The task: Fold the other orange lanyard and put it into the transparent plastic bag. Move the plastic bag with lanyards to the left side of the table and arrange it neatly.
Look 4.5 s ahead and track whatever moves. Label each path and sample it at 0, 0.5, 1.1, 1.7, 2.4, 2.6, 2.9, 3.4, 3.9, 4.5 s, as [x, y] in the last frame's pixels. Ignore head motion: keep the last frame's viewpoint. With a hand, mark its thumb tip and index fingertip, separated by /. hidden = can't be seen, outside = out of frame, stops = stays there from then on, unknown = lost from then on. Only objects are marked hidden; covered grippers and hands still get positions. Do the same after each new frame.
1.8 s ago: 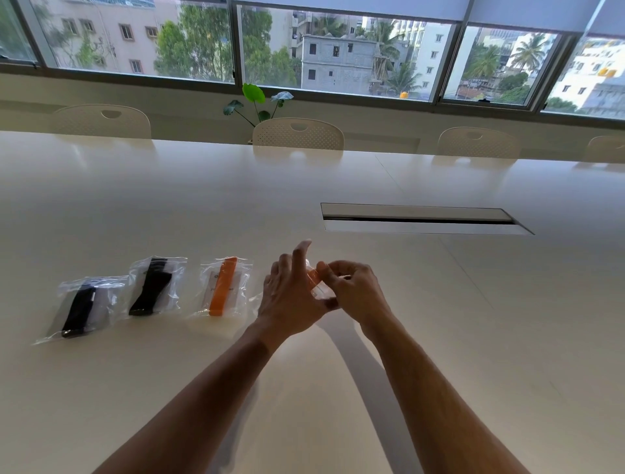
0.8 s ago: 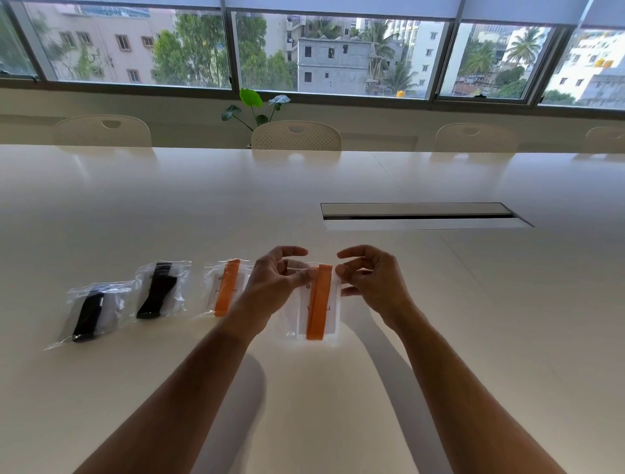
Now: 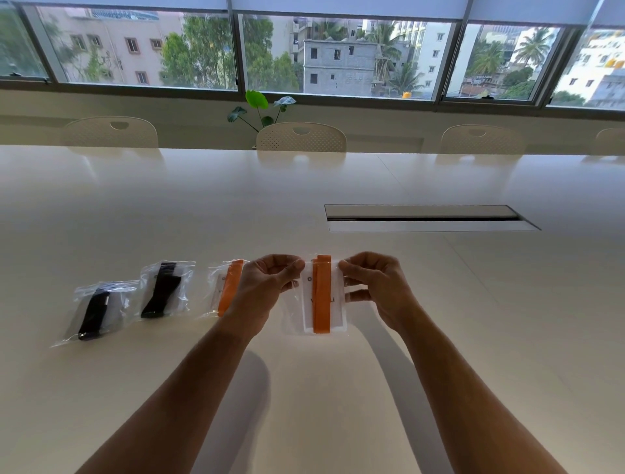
clear bag with orange lanyard: [317, 294] [319, 295] [315, 294] [313, 300] [315, 299] [313, 299] [307, 298] [309, 288] [308, 288] [296, 284]
clear bag with orange lanyard: [229, 286] [229, 286] [229, 286] [229, 286] [229, 286] [229, 286] [229, 286] [229, 286] [221, 287] [216, 277]
left hand: [299, 265]/[301, 262] [303, 260]/[300, 249] [303, 254]/[295, 242] [305, 266]/[302, 243] [297, 270]/[289, 260] [295, 269]/[283, 261] [290, 267]/[278, 254] [236, 265]/[229, 259] [243, 285]/[212, 258] [254, 272]/[229, 246]
right hand: [345, 262]/[340, 268] [348, 264]/[344, 269] [338, 263]/[334, 271] [335, 264]/[328, 269] [341, 263]/[333, 269] [338, 263]/[330, 269] [329, 265]/[322, 273] [305, 287]/[302, 275] [301, 285]/[301, 276] [295, 268]/[289, 267]

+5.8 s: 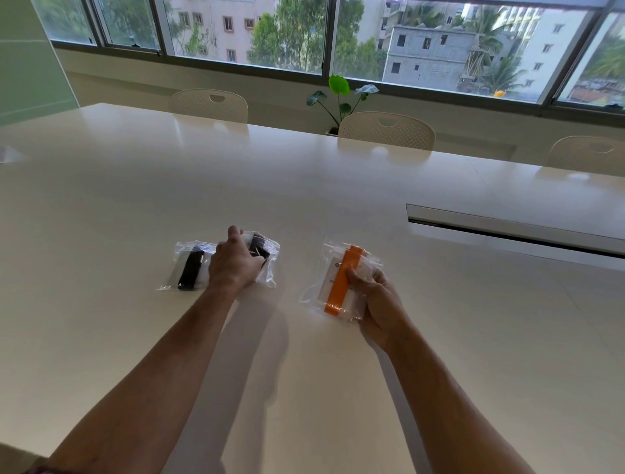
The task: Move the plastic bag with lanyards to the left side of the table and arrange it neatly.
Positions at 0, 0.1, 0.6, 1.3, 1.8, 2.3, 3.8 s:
clear bag with orange lanyard: [344, 281] [341, 279] [311, 274] hidden hidden hidden hidden
clear bag with wide-folded black lanyard: [258, 257] [262, 257] [294, 253] [302, 263] [288, 262] [230, 263] hidden
clear bag with narrow-folded black lanyard: [191, 268] [191, 268] [191, 268] [191, 268] [199, 273] [148, 260] outside
left hand: [262, 257]/[242, 233] [265, 259]/[248, 226] [296, 257]/[288, 223] [269, 234]/[259, 233] [211, 277]/[182, 276] [155, 267]/[133, 256] outside
right hand: [346, 273]/[347, 265] [345, 272]/[346, 265] [325, 263]/[323, 257] [311, 259]/[312, 243] [295, 258]/[296, 244] [241, 257]/[242, 245] outside

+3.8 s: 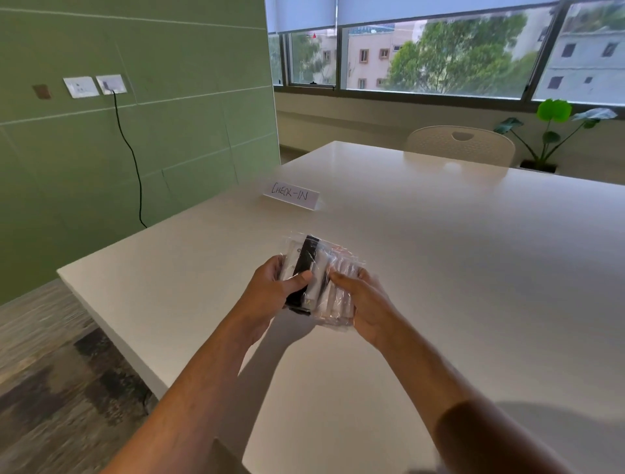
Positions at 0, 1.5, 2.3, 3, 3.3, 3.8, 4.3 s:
clear bag with orange lanyard: hidden hidden [288, 232] [302, 244] [299, 239] [293, 243] [290, 245]
clear bag with wide-folded black lanyard: hidden [258, 224] [255, 222] [249, 224] [241, 216] stops
clear bag with narrow-folded black lanyard: [308, 275] [233, 211] stops
left hand: [308, 271]/[304, 263] [239, 210]/[233, 207] [262, 218]/[262, 218] [261, 217]/[253, 211] [283, 219]/[283, 215] [286, 228]/[287, 217] [290, 234]/[289, 219]
right hand: [324, 273]/[327, 265] [275, 225]/[290, 225] [285, 222]/[294, 226] [303, 230]/[320, 234] [298, 225]/[318, 229] [334, 240]/[342, 244] [329, 247]/[350, 249]

